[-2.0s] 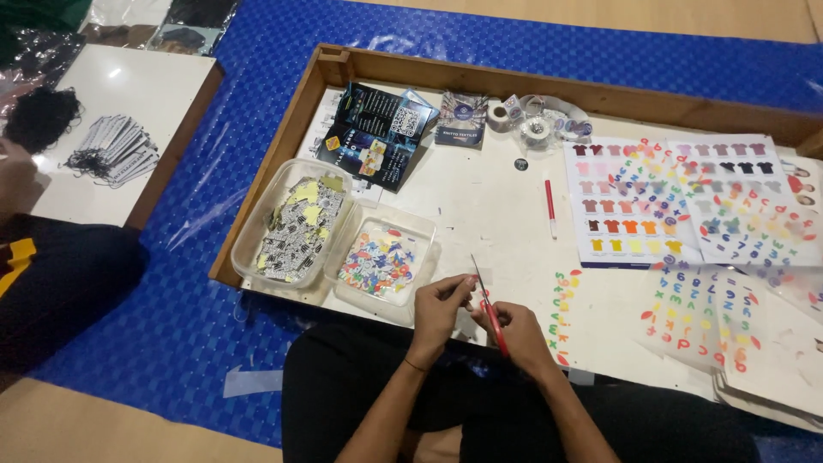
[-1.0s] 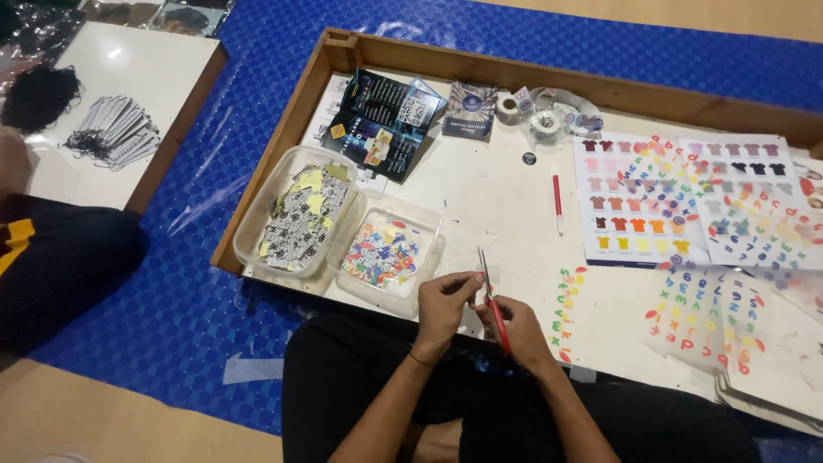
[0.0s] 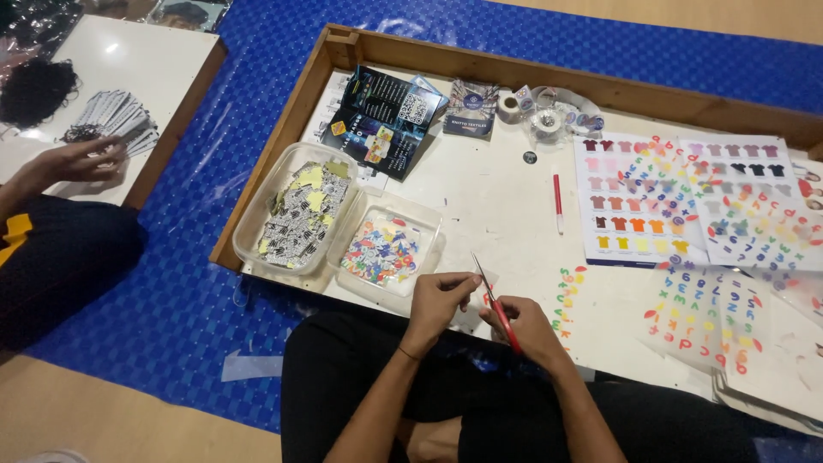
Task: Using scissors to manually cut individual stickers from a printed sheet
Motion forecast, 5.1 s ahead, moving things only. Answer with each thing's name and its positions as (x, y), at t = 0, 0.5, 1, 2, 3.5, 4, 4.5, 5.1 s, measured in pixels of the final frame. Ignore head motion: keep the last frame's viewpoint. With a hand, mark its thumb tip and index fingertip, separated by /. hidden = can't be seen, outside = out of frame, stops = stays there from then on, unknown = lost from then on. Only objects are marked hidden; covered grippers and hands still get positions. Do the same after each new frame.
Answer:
right hand: (478, 314)/(496, 331) (466, 305)/(480, 324) (468, 306)/(482, 323) (468, 304)/(479, 321) (468, 302)/(482, 321) (469, 304)/(484, 322) (476, 309)/(491, 325) (468, 304)/(481, 322)

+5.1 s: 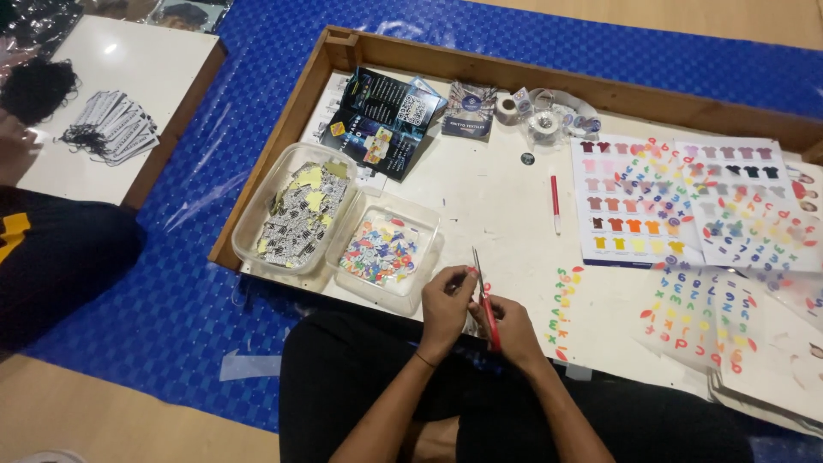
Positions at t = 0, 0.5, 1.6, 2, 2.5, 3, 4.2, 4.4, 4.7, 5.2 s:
left hand: (475, 275)/(473, 271) (480, 278)/(478, 278) (477, 282)/(477, 281) (475, 286)/(477, 287) (477, 288)/(479, 288) (479, 292)/(479, 292) (477, 284)/(474, 282) stops
right hand: (466, 304)/(478, 322) (470, 308)/(484, 322) (473, 313)/(490, 327) (475, 316)/(491, 332) (479, 315)/(486, 326) (478, 320)/(486, 326) (477, 315)/(487, 324) (474, 318)/(485, 325) (475, 312)/(480, 321) (476, 307)/(482, 320)

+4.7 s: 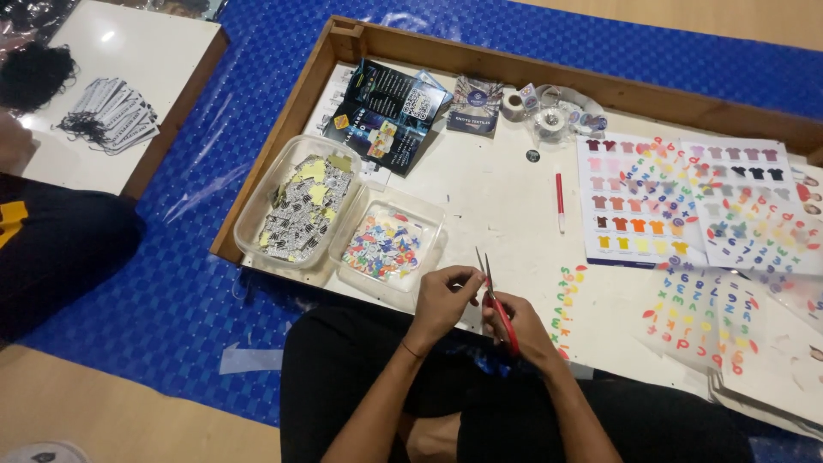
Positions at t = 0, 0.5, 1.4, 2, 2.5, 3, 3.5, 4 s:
left hand: (481, 278)/(481, 278) (482, 276)/(484, 278) (485, 276)/(483, 276) (482, 275)/(482, 271) (479, 272)/(479, 262) (482, 272)/(479, 262) (483, 273)/(479, 262) (474, 272)/(473, 256)

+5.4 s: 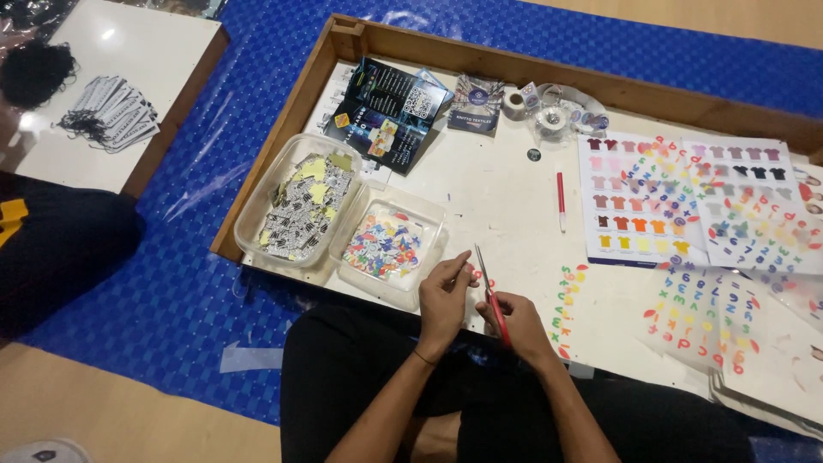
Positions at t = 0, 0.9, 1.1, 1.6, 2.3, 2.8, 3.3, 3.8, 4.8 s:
left hand: (468, 267)/(467, 250) (475, 272)/(468, 257) (476, 272)/(469, 260) (480, 272)/(472, 263) (477, 274)/(464, 256) (480, 277)/(465, 258) (482, 278)/(468, 262) (487, 277)/(483, 272) (478, 274)/(478, 270)

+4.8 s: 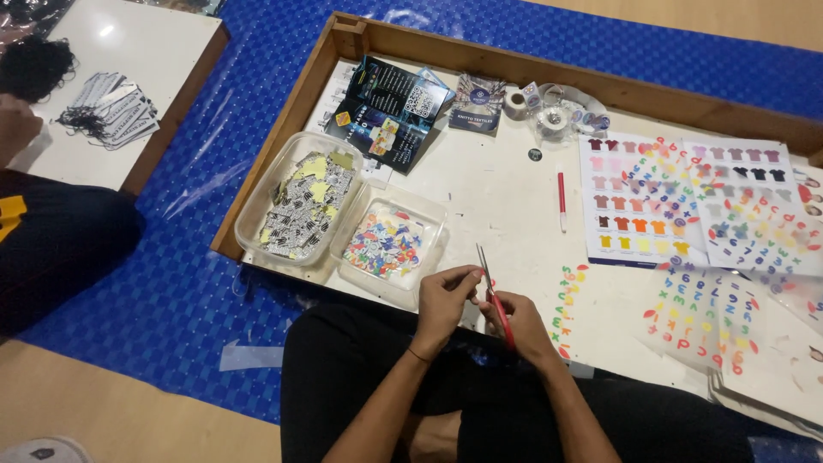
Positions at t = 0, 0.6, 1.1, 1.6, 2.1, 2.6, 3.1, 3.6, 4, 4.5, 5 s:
left hand: (477, 275)/(478, 271) (477, 279)/(477, 271) (470, 274)/(471, 262) (477, 274)/(474, 262) (465, 270)/(467, 254) (473, 271)/(469, 260) (472, 271)/(468, 262) (470, 269)/(468, 259) (478, 271)/(475, 265) stops

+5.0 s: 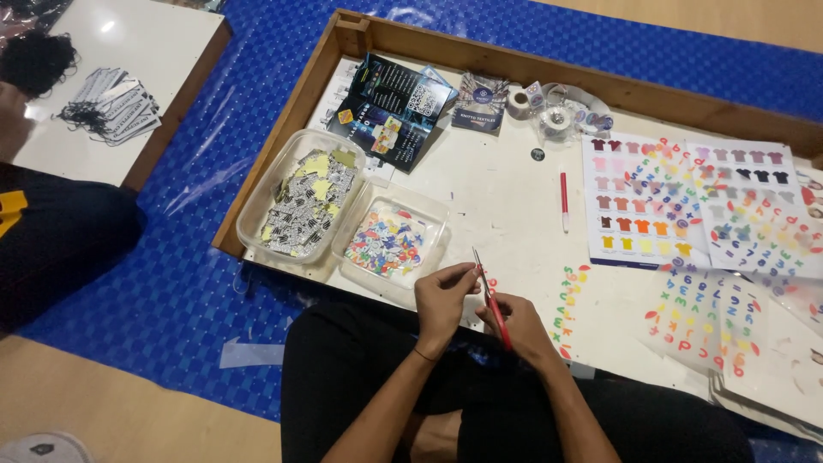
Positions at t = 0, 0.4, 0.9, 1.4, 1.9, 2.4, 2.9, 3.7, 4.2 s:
left hand: (476, 273)/(472, 265) (479, 275)/(474, 266) (481, 277)/(476, 268) (483, 278)/(477, 268) (481, 276)/(484, 274) (487, 279)/(488, 276) (477, 273)/(479, 270) (479, 275)/(479, 268) (474, 272)/(474, 261)

